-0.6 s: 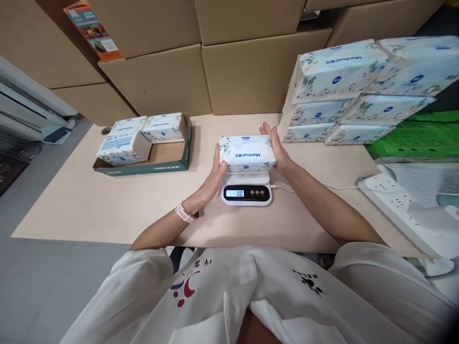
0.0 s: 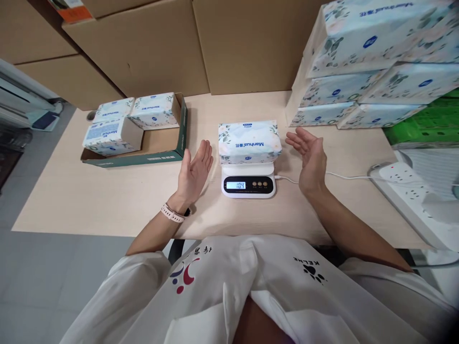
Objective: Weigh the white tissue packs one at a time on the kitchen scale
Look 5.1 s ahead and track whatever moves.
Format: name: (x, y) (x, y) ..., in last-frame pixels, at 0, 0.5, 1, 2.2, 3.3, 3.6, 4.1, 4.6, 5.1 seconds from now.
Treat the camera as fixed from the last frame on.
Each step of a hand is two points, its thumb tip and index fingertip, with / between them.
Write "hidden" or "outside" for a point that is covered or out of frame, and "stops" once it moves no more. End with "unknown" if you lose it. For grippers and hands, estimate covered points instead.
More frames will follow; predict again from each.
white floral tissue pack: (250, 142) (250, 142) (250, 142) (250, 142) (334, 124) (359, 139) (353, 139) stops
right hand: (319, 139)/(295, 130) (331, 144)/(299, 139) (316, 148)/(285, 149) (313, 147)/(284, 144) (370, 125)/(365, 114) (389, 129)/(392, 127) (276, 101)/(271, 86) (156, 107)/(165, 109) (149, 100)/(166, 103)

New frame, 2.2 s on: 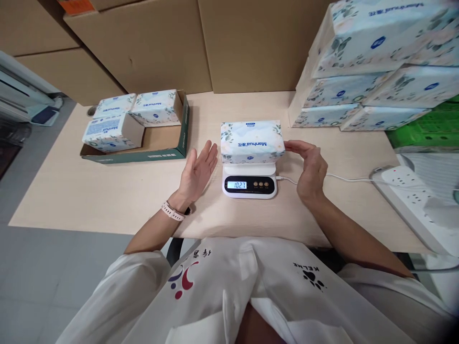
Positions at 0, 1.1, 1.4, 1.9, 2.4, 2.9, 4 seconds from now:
white floral tissue pack: (252, 141) (338, 125) (363, 141) (357, 141) stops
white floral tissue pack: (156, 108) (156, 108) (156, 108) (156, 108) (158, 111) (158, 112) (256, 141)
right hand: (317, 148)/(287, 145) (376, 126)/(370, 116) (393, 131)/(396, 130) (281, 100)/(276, 85) (158, 104)/(167, 106) (151, 96)/(168, 100) (290, 156)/(288, 128)

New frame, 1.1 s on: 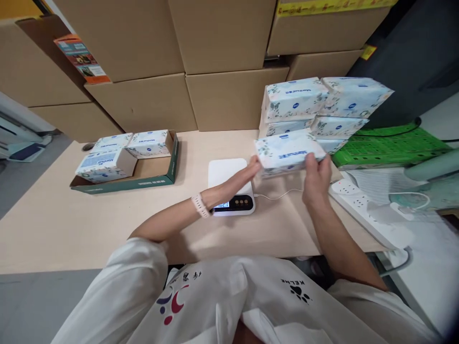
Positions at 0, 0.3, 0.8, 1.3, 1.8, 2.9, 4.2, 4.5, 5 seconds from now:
white floral tissue pack: (289, 153) (311, 163) (303, 165) stops
white floral tissue pack: (151, 144) (151, 144) (151, 144) (153, 146) (153, 147) (231, 166) stops
right hand: (308, 153)/(308, 146) (327, 156)/(331, 155) (244, 138)/(240, 129) (153, 140)/(161, 142) (149, 135)/(162, 137) (257, 175)/(255, 156) (274, 180)/(261, 163) (269, 180)/(256, 165) (262, 177)/(254, 162)

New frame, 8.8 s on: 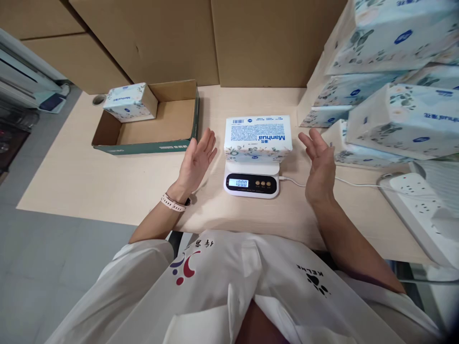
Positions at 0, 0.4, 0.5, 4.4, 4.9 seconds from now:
white floral tissue pack: (131, 102) (131, 102) (131, 102) (153, 111) (172, 57)
right hand: (329, 149)/(309, 128) (330, 149)/(303, 132) (329, 148)/(302, 132) (168, 122)/(186, 131) (202, 68)/(202, 28)

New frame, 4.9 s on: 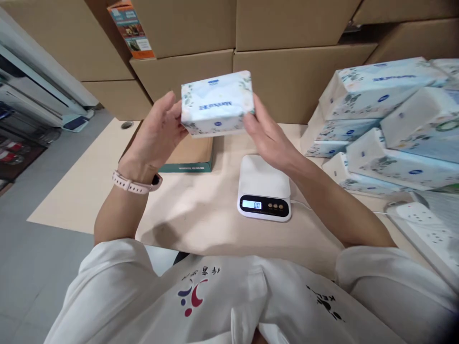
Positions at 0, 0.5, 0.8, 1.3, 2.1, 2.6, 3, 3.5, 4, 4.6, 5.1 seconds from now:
white floral tissue pack: (427, 124) (427, 124) (427, 124) (427, 124) (427, 124) (427, 124) (427, 124) (427, 124) (427, 124) (427, 124) outside
white floral tissue pack: (217, 103) (275, 163) (273, 162) (273, 162) (273, 162) (273, 162) (273, 162) (273, 162) (270, 163) (401, 237) (381, 230)
left hand: (178, 86)/(212, 105) (263, 152)/(270, 154) (240, 152)/(248, 151) (212, 155)/(235, 152) (217, 157)/(238, 158) (219, 161)/(237, 159) (221, 161)/(237, 159) (223, 162)/(234, 159) (230, 162)/(241, 156) (381, 249)/(354, 219) (442, 75)/(440, 71)
right hand: (241, 112)/(237, 84) (304, 181)/(299, 153) (309, 180)/(303, 157) (323, 181)/(316, 158) (317, 184)/(306, 162) (310, 182)/(300, 164) (309, 182)/(298, 164) (306, 180)/(296, 162) (303, 176)/(292, 155) (440, 260)/(429, 241) unknown

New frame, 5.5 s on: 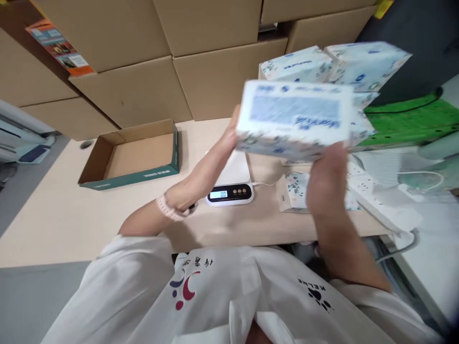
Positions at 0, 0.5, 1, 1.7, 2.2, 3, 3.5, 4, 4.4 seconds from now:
white floral tissue pack: (294, 119) (229, 159) (231, 159) (231, 159) (231, 159) (231, 159) (231, 161) (178, 136) (135, 154)
right hand: (337, 138)/(339, 102) (247, 162)/(249, 145) (270, 164)/(267, 145) (271, 165)/(266, 146) (269, 165)/(262, 149) (268, 166)/(259, 149) (270, 164)/(261, 148) (185, 145)/(191, 125) (150, 176)/(158, 169)

